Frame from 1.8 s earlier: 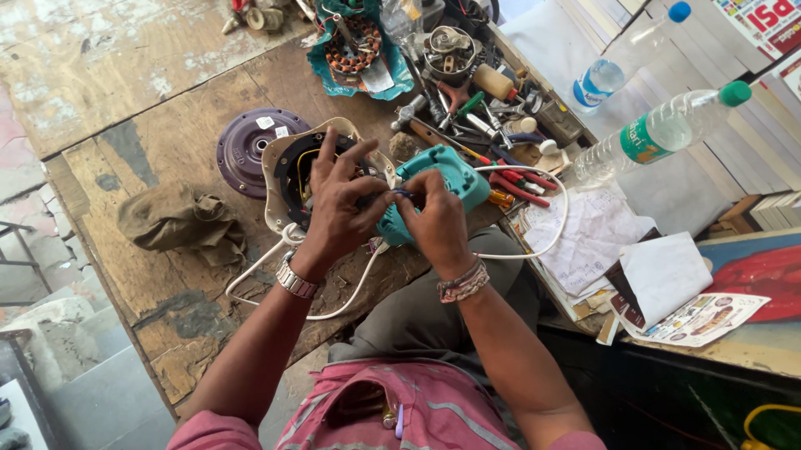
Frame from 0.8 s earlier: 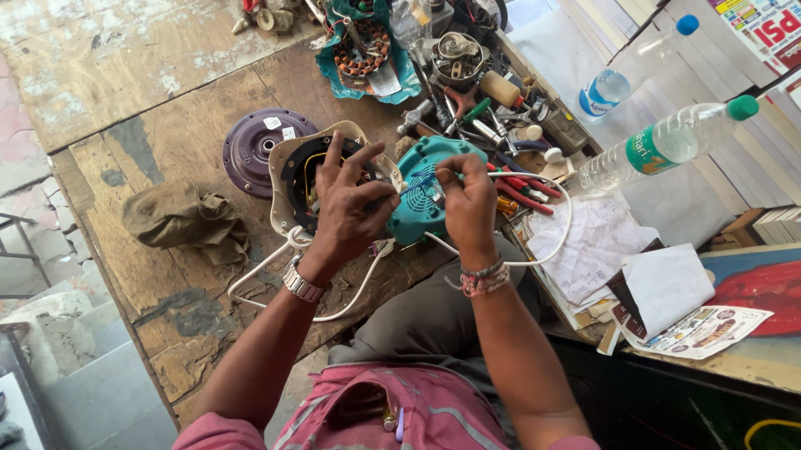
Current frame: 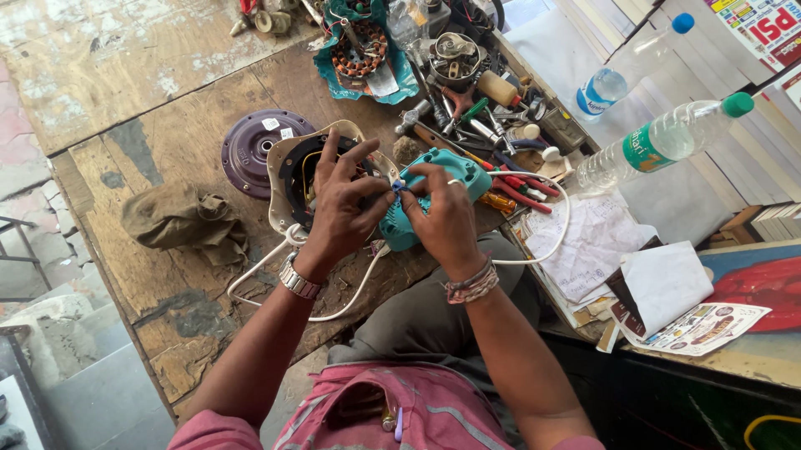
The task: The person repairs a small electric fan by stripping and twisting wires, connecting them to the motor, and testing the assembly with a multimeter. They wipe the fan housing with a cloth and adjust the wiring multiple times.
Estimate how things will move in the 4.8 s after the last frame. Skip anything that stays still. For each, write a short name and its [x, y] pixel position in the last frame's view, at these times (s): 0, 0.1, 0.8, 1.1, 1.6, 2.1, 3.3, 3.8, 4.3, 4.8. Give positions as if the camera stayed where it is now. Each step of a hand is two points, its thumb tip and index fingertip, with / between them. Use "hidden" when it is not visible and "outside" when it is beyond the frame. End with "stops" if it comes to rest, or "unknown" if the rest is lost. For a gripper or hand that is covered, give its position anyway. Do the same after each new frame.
beige motor housing with black ring: [315, 183] [316, 183] [315, 182] [315, 183] [315, 182] [316, 181] [316, 182] [332, 183] stops
teal vented cover: [433, 196] [433, 196] [433, 196] [433, 196] [433, 196] [433, 196] [433, 196] [427, 206] [424, 210] [437, 213]
strip of blue tape: [398, 186] [398, 191] [412, 183] [406, 200] [401, 202] [400, 197] [416, 185] [419, 187] [412, 171] [430, 141]
left hand: [391, 200]/[389, 194] [391, 202]/[391, 194] [392, 197]/[389, 194] [389, 196]/[384, 193] [391, 196]/[388, 190] [393, 199]/[391, 195] [388, 193]/[383, 194] [431, 236]/[424, 219] [417, 219]/[420, 241] [425, 247]/[429, 242]
right hand: [404, 195]/[413, 173] [402, 197]/[399, 182] [429, 181]/[440, 153] [415, 206]/[415, 201] [405, 209]/[418, 198] [400, 204]/[408, 195] [426, 192]/[424, 177] [426, 185]/[432, 181] [424, 149]/[424, 148] [443, 125]/[450, 121]

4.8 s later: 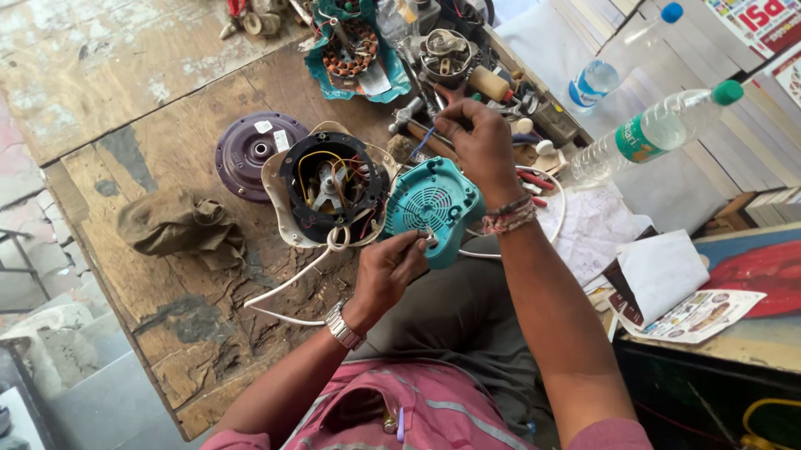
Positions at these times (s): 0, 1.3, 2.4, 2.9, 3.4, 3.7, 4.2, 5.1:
teal vented cover: [433, 210] [426, 224] [426, 224] [426, 224] [426, 224] [426, 224] [441, 223] [441, 190]
strip of blue tape: [424, 139] [426, 174] hidden hidden hidden hidden hidden hidden
left hand: [423, 244]/[427, 239] [411, 193]/[403, 174] [363, 189]/[362, 172] [297, 190]/[288, 170] [301, 181]/[291, 161] [297, 166]/[296, 148] [273, 166]/[289, 156] [305, 201]/[298, 180]
right hand: [436, 122]/[443, 118] [454, 169]/[449, 164] [480, 109]/[470, 94] [400, 195]/[396, 174] [393, 211]/[385, 194] [403, 211]/[402, 179] [467, 263]/[494, 237] [467, 230]/[474, 202]

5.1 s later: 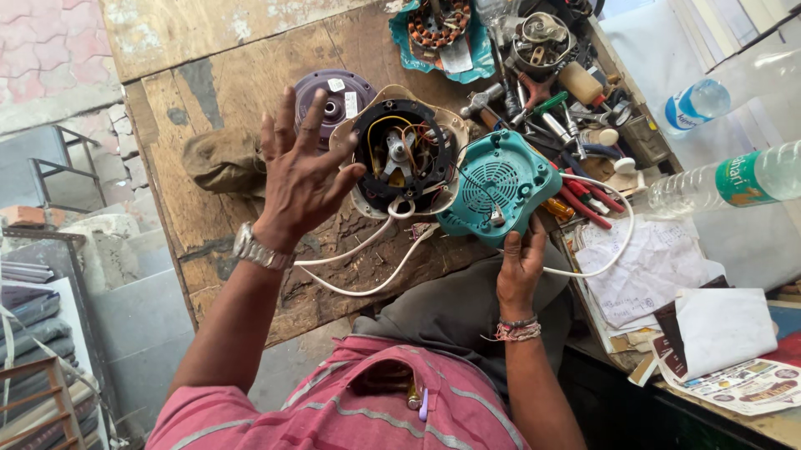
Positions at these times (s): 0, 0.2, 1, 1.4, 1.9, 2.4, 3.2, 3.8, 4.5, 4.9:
olive-brown cloth: [227, 161] [227, 161] [249, 176] [250, 136] [398, 134] [350, 164] [312, 159] [332, 128] [357, 141] [325, 167]
left hand: [360, 169]/[357, 146] [303, 145]/[307, 137] [241, 126]/[222, 136] [228, 107]/[212, 127] [428, 98]/[416, 103] [358, 167]/[347, 170] [336, 174]/[329, 169] [375, 192]/[371, 185] [377, 118]/[373, 114] [343, 198]/[339, 194]
right hand: [515, 234]/[527, 207] [514, 236]/[526, 208] [512, 235]/[525, 209] [510, 253]/[557, 245] [380, 212]/[375, 180] [378, 203]/[373, 182] [430, 183]/[455, 143] [428, 185]/[450, 143] [430, 184]/[449, 145] [429, 184]/[442, 145]

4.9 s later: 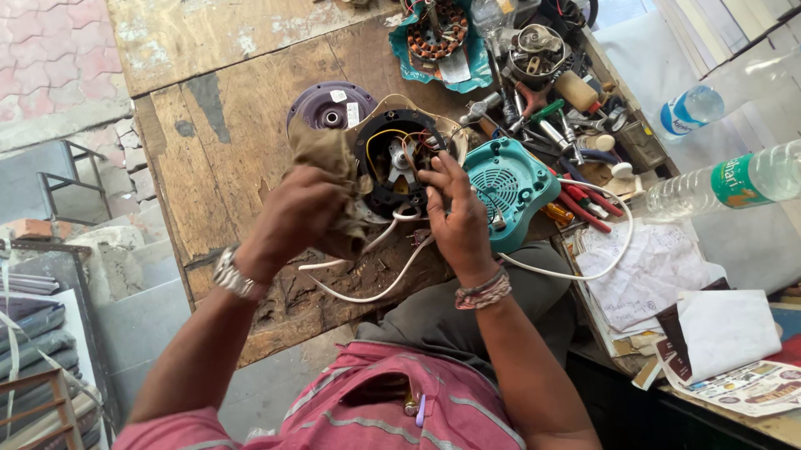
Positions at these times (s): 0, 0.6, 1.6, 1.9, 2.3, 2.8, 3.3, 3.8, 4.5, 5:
olive-brown cloth: [328, 175] [315, 229] [222, 172] [231, 202] [242, 205] [255, 206] stops
left hand: [346, 206]/[341, 201] [285, 207]/[299, 204] [204, 189]/[153, 190] [288, 196]/[279, 181] [312, 192]/[300, 175] [347, 197]/[332, 158] [388, 224]/[380, 213] [480, 244]/[474, 209] [398, 226]/[394, 219] [367, 227]/[356, 234]
right hand: [430, 190]/[442, 152] [333, 276]/[342, 260] [362, 299]/[364, 267] [439, 269]/[444, 252] [434, 273]/[436, 258] [430, 274]/[431, 262] [424, 277]/[433, 275] [436, 278]/[441, 267] [432, 272]/[438, 270] [432, 271]/[437, 266]

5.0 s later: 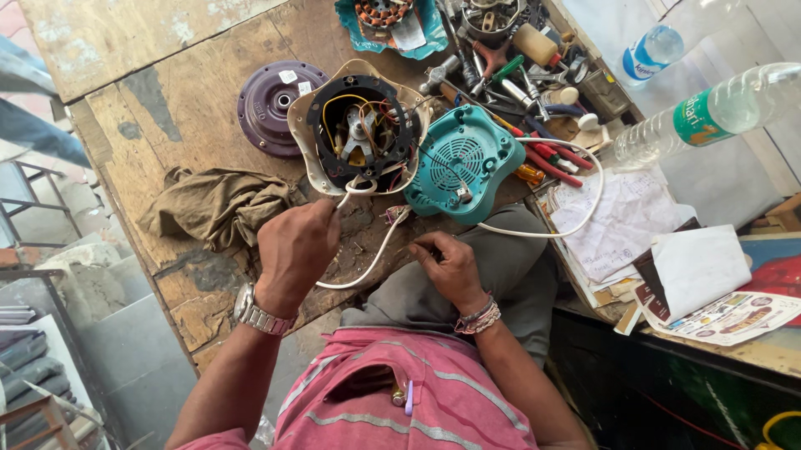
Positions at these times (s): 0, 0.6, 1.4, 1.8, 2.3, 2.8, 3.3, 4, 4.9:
left hand: [339, 211]/[329, 219] [336, 211]/[334, 208] [313, 209]/[309, 211] [315, 207]/[308, 207] [320, 209]/[311, 209] [314, 208]/[307, 209] [345, 236]/[338, 232] [357, 220]/[346, 250] [365, 187]/[360, 165]
right hand: [412, 247]/[417, 242] [390, 194]/[409, 159] [371, 215]/[387, 179] [382, 219]/[369, 188] [394, 209]/[408, 169] [366, 208]/[384, 200] [394, 192]/[402, 191] [398, 184]/[400, 174] [399, 179]/[403, 172]

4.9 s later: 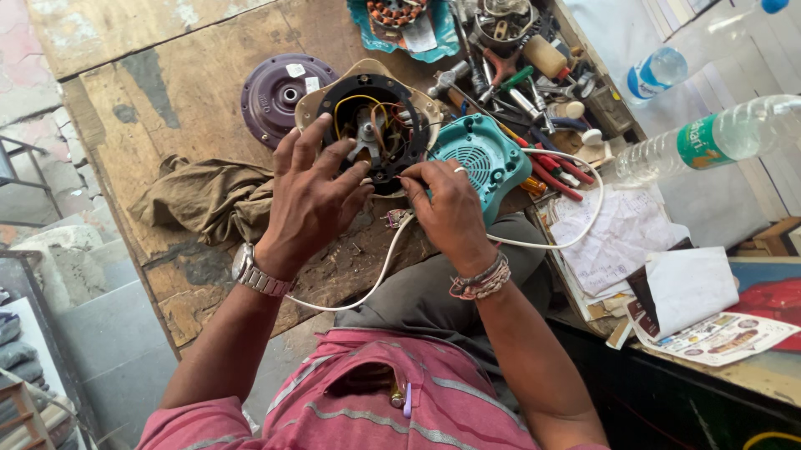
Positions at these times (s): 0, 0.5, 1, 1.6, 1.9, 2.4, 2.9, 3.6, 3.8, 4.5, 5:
left hand: [367, 188]/[364, 166] [352, 173]/[353, 160] [354, 182]/[352, 163] [303, 133]/[298, 106] [309, 88]/[312, 74] [369, 161]/[359, 148] [364, 156]/[359, 140] [409, 208]/[407, 189] [402, 200]/[409, 192] [407, 198]/[412, 197] [401, 196]/[410, 200]
right hand: [402, 182]/[407, 176] [409, 206]/[409, 205] [444, 263]/[437, 248] [407, 264]/[404, 253] [410, 263]/[409, 252] [408, 262]/[409, 249] [419, 250]/[437, 219] [417, 251]/[422, 234] [418, 253]/[421, 237] [412, 235]/[413, 226] [420, 237]/[418, 231]

